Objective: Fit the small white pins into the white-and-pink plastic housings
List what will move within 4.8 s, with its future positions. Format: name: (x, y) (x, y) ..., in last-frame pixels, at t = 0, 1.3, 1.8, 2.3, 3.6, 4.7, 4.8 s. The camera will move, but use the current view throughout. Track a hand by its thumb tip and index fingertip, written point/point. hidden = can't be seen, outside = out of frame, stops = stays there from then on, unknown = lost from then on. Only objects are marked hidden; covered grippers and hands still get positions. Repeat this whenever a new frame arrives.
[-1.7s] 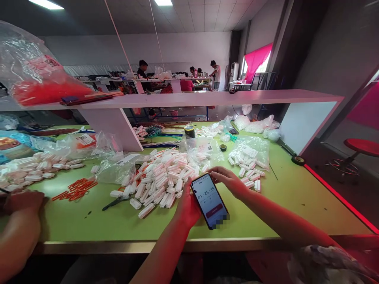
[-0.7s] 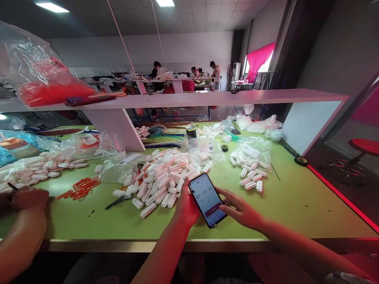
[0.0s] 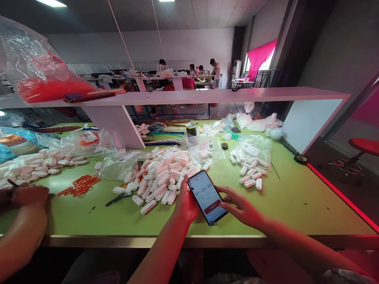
black smartphone: (207, 198) (230, 120) (229, 97) (216, 98) stops
left hand: (190, 176)/(205, 179) (207, 105)/(226, 111) (214, 106)/(225, 113) (197, 203)/(197, 198) (209, 210)/(207, 207) stops
right hand: (221, 204)/(214, 187) (247, 132)/(239, 134) (241, 102)/(233, 99) unknown

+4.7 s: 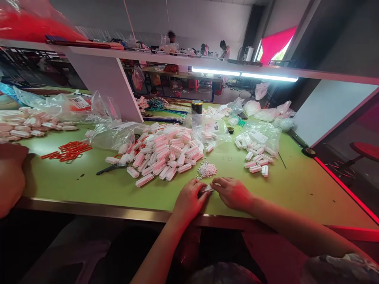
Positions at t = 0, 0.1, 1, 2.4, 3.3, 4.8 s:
right hand: (219, 191)/(209, 188) (218, 185)/(209, 184) (209, 182)/(209, 186) (217, 172)/(216, 175) (210, 186)/(206, 188) (207, 182)/(205, 186)

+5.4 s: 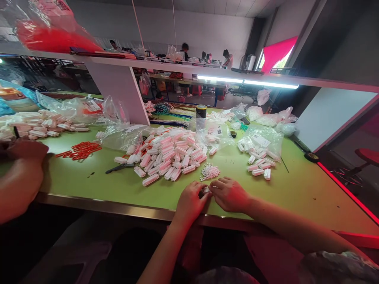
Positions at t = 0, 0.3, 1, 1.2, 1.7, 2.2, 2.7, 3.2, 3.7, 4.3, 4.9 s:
white-and-pink plastic housing: (206, 190) (212, 189) (213, 189) (213, 188) (212, 189) (211, 190) (211, 190) (211, 192) (210, 192) (215, 190) (215, 190)
left hand: (209, 193)/(209, 188) (213, 193)/(216, 187) (213, 193)/(216, 187) (213, 193)/(217, 187) (213, 191)/(215, 187) (210, 194)/(210, 184) (209, 193)/(211, 184) (212, 194)/(212, 190) stops
right hand: (213, 193)/(209, 192) (210, 160)/(209, 161) (208, 160)/(207, 162) (205, 160)/(205, 160) (225, 178)/(224, 182) (227, 179)/(224, 180) (222, 182)/(221, 185) (214, 187)/(212, 190) (215, 191)/(211, 192) (225, 172)/(223, 173) (224, 171)/(222, 172)

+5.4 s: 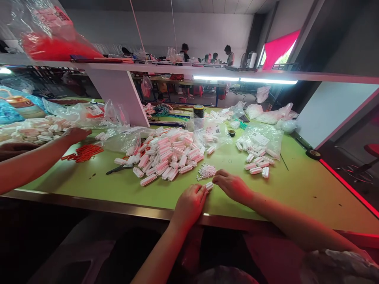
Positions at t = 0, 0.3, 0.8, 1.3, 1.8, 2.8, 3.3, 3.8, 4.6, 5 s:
right hand: (216, 182)/(212, 185) (215, 184)/(213, 188) (216, 184)/(212, 184) (221, 171)/(218, 173) (218, 174)/(217, 176) (214, 182)/(213, 186) (213, 183)/(211, 187) (214, 186)/(213, 188) (216, 182)/(215, 185) (221, 180)/(221, 182)

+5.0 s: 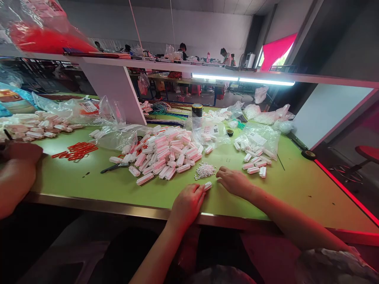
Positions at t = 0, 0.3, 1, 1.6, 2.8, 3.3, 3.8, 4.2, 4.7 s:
right hand: (219, 179)/(218, 181) (219, 178)/(217, 181) (222, 176)/(218, 179) (220, 177)/(220, 178) (210, 185)/(208, 187) (208, 183)/(207, 185) (217, 178)/(215, 181) (220, 177)/(217, 178) (220, 179)/(218, 180)

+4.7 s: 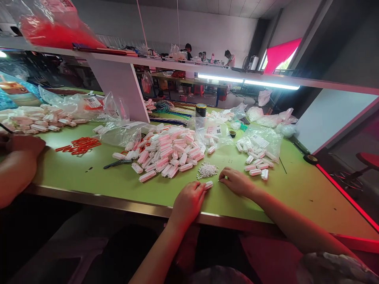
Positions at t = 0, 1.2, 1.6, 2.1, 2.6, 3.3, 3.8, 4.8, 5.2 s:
right hand: (222, 180)/(220, 181) (216, 179)/(213, 180) (223, 168)/(220, 169) (221, 167)/(219, 169) (213, 181)/(211, 184) (215, 185)/(208, 185) (221, 170)/(219, 171) (217, 174)/(215, 177) (212, 182)/(211, 184)

